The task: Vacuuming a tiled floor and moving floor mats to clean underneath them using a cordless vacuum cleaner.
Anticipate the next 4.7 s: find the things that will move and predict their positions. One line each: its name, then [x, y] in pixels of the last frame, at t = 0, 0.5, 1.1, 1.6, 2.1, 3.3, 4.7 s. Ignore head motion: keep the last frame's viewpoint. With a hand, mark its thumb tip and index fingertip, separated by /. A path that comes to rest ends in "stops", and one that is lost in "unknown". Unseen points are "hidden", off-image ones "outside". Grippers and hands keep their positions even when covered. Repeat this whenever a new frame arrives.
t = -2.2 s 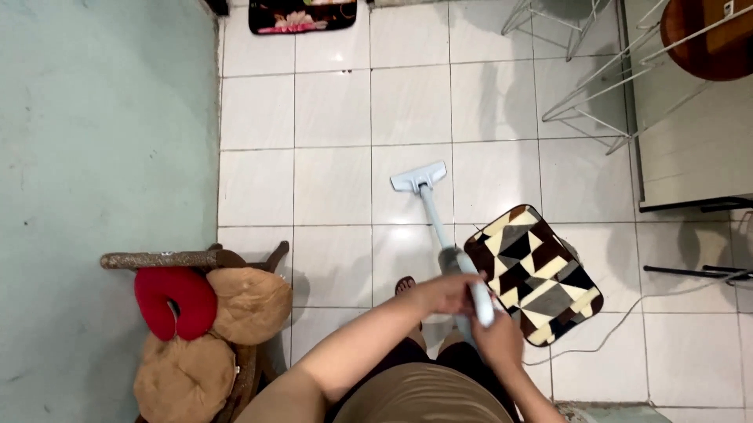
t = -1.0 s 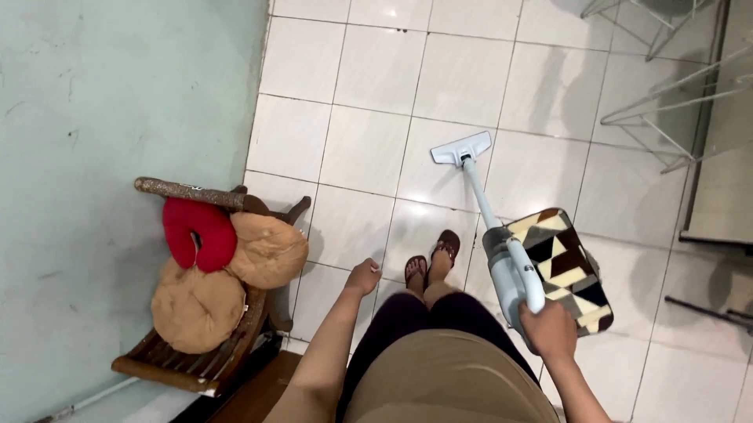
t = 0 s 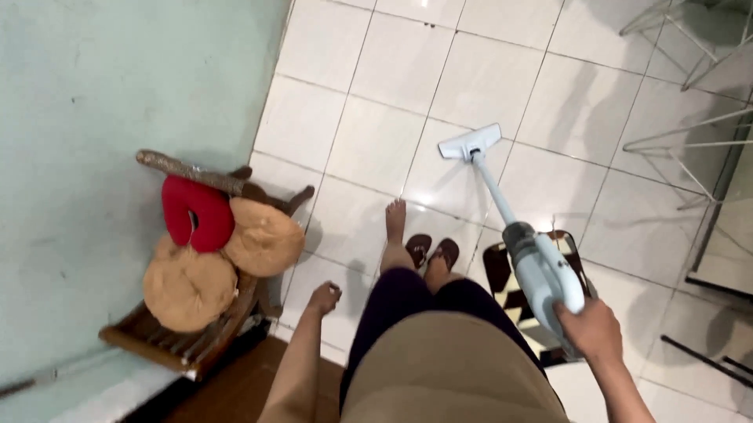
light blue stick vacuum cleaner: [516, 233] [509, 223] [484, 178] [468, 192] [495, 217] [427, 198] [407, 232]
left hand: [343, 288]/[341, 289] [333, 274]/[331, 276] [329, 303]/[332, 304] [339, 326]/[337, 323] [334, 321]/[335, 321] [476, 216]/[475, 197] [455, 227]/[455, 229]
right hand: [555, 304]/[575, 316] [543, 305]/[554, 322] [521, 239]/[537, 242] [513, 252]/[527, 262] [579, 286]/[585, 273] [501, 229]/[515, 231] [478, 246]/[490, 251]

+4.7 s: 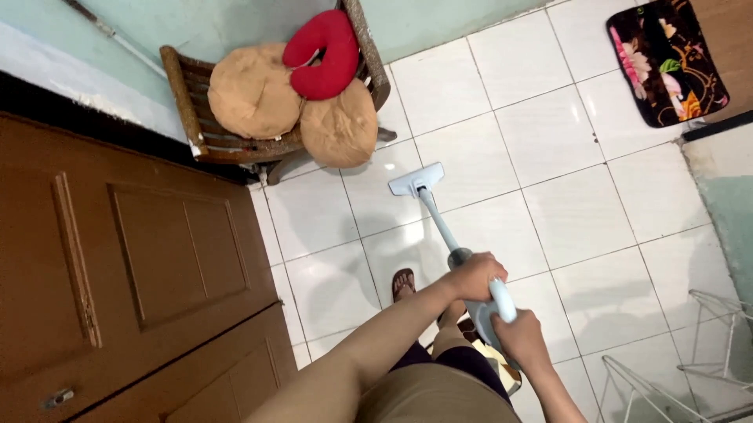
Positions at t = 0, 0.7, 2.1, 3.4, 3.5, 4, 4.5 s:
light blue stick vacuum cleaner: [458, 255] [469, 265] [472, 261] [516, 232] [500, 228] [417, 246] [425, 248]
left hand: [492, 290]/[493, 291] [504, 298]/[506, 300] [512, 296]/[513, 294] [554, 264]/[561, 250] [540, 249]/[546, 235] [452, 249]/[458, 239] [458, 257]/[464, 248]
right hand: [496, 318]/[499, 331] [512, 329]/[514, 342] [517, 319]/[520, 332] [599, 279]/[604, 265] [585, 261]/[587, 252] [488, 259]/[499, 255] [499, 268]/[505, 259]

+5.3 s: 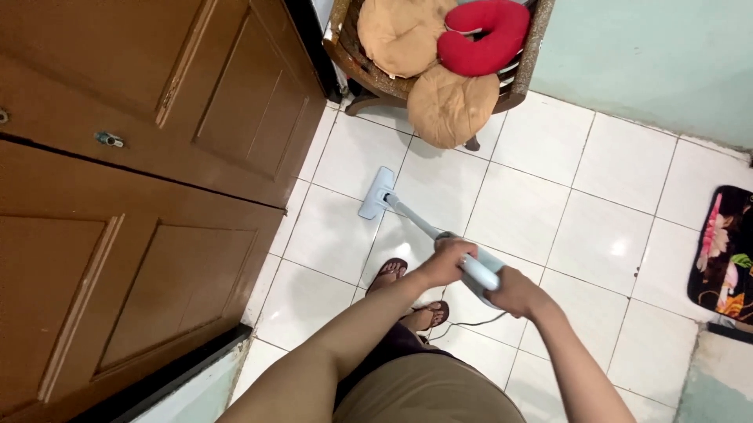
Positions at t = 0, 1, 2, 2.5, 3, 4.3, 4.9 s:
light blue stick vacuum cleaner: [444, 240] [374, 213] [335, 199] [335, 196] [340, 186] [353, 125] [371, 151]
left hand: [462, 264]/[473, 263] [385, 237]/[390, 234] [350, 225]/[354, 222] [347, 223]/[352, 221] [361, 205]/[368, 204] [377, 136]/[393, 123] [399, 169]/[413, 163]
right hand: [484, 294]/[493, 289] [401, 260]/[410, 256] [360, 244]/[371, 244] [361, 243]/[373, 245] [373, 223]/[389, 218] [391, 141]/[402, 133] [412, 185]/[425, 181]

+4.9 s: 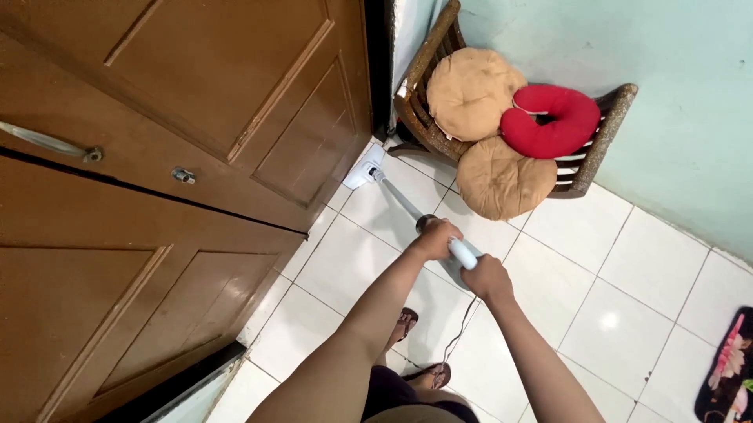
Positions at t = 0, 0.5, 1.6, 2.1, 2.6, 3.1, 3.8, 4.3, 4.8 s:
light blue stick vacuum cleaner: [425, 223] [483, 271] [600, 413] outside [543, 421] [537, 378] [594, 353] [604, 320] [632, 269]
left hand: [448, 247]/[465, 245] [515, 298]/[530, 297] outside outside outside [531, 414]/outside [576, 384]/[574, 396] [586, 354]/[588, 369] [611, 298]/[616, 303]
right hand: [463, 272]/[475, 268] [536, 330]/[547, 327] outside unknown

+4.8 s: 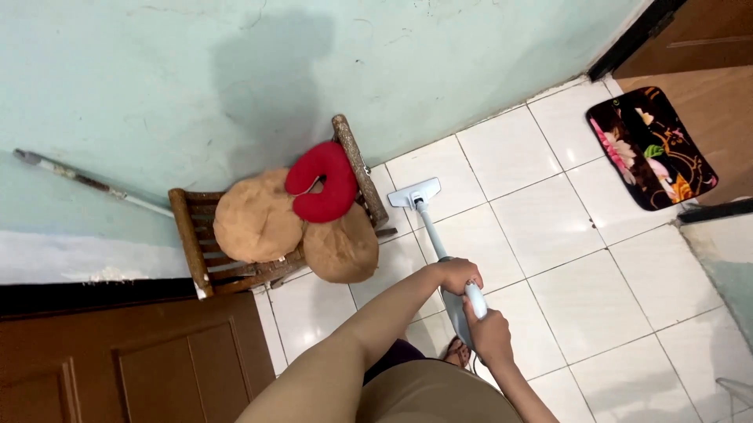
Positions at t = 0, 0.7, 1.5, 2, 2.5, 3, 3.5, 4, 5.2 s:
light blue stick vacuum cleaner: [445, 261] [420, 219] [413, 210] [423, 227] [451, 272] [482, 336] [526, 406] outside [519, 388]
left hand: [460, 287]/[463, 291] [434, 248]/[445, 255] [425, 238]/[432, 247] [437, 257]/[445, 265] [458, 304]/[472, 310] [492, 375]/[502, 378] outside outside outside
right hand: [465, 299]/[471, 329] [427, 248]/[442, 273] [414, 238]/[430, 264] [426, 261]/[442, 287] [458, 317]/[474, 339] [501, 401]/[511, 422] outside outside outside

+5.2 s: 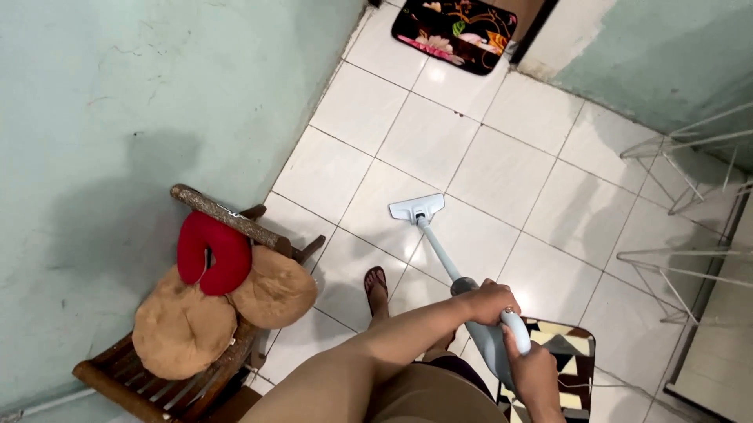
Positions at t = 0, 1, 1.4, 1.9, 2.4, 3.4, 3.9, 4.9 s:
light blue stick vacuum cleaner: [462, 286] [449, 199] [429, 175] [449, 172] [472, 190] [456, 167] [474, 170] [369, 131]
left hand: [501, 316]/[507, 325] [488, 215]/[492, 212] [462, 182]/[467, 187] [497, 182]/[505, 176] [520, 206]/[531, 207] [496, 185]/[495, 182] [514, 180]/[527, 168] [398, 132]/[411, 122]
right hand: [503, 328]/[512, 363] [487, 220]/[510, 234] [460, 190]/[484, 200] [494, 183]/[522, 200] [521, 200]/[545, 228] [495, 179]/[520, 202] [515, 178]/[546, 191] [392, 133]/[420, 143]

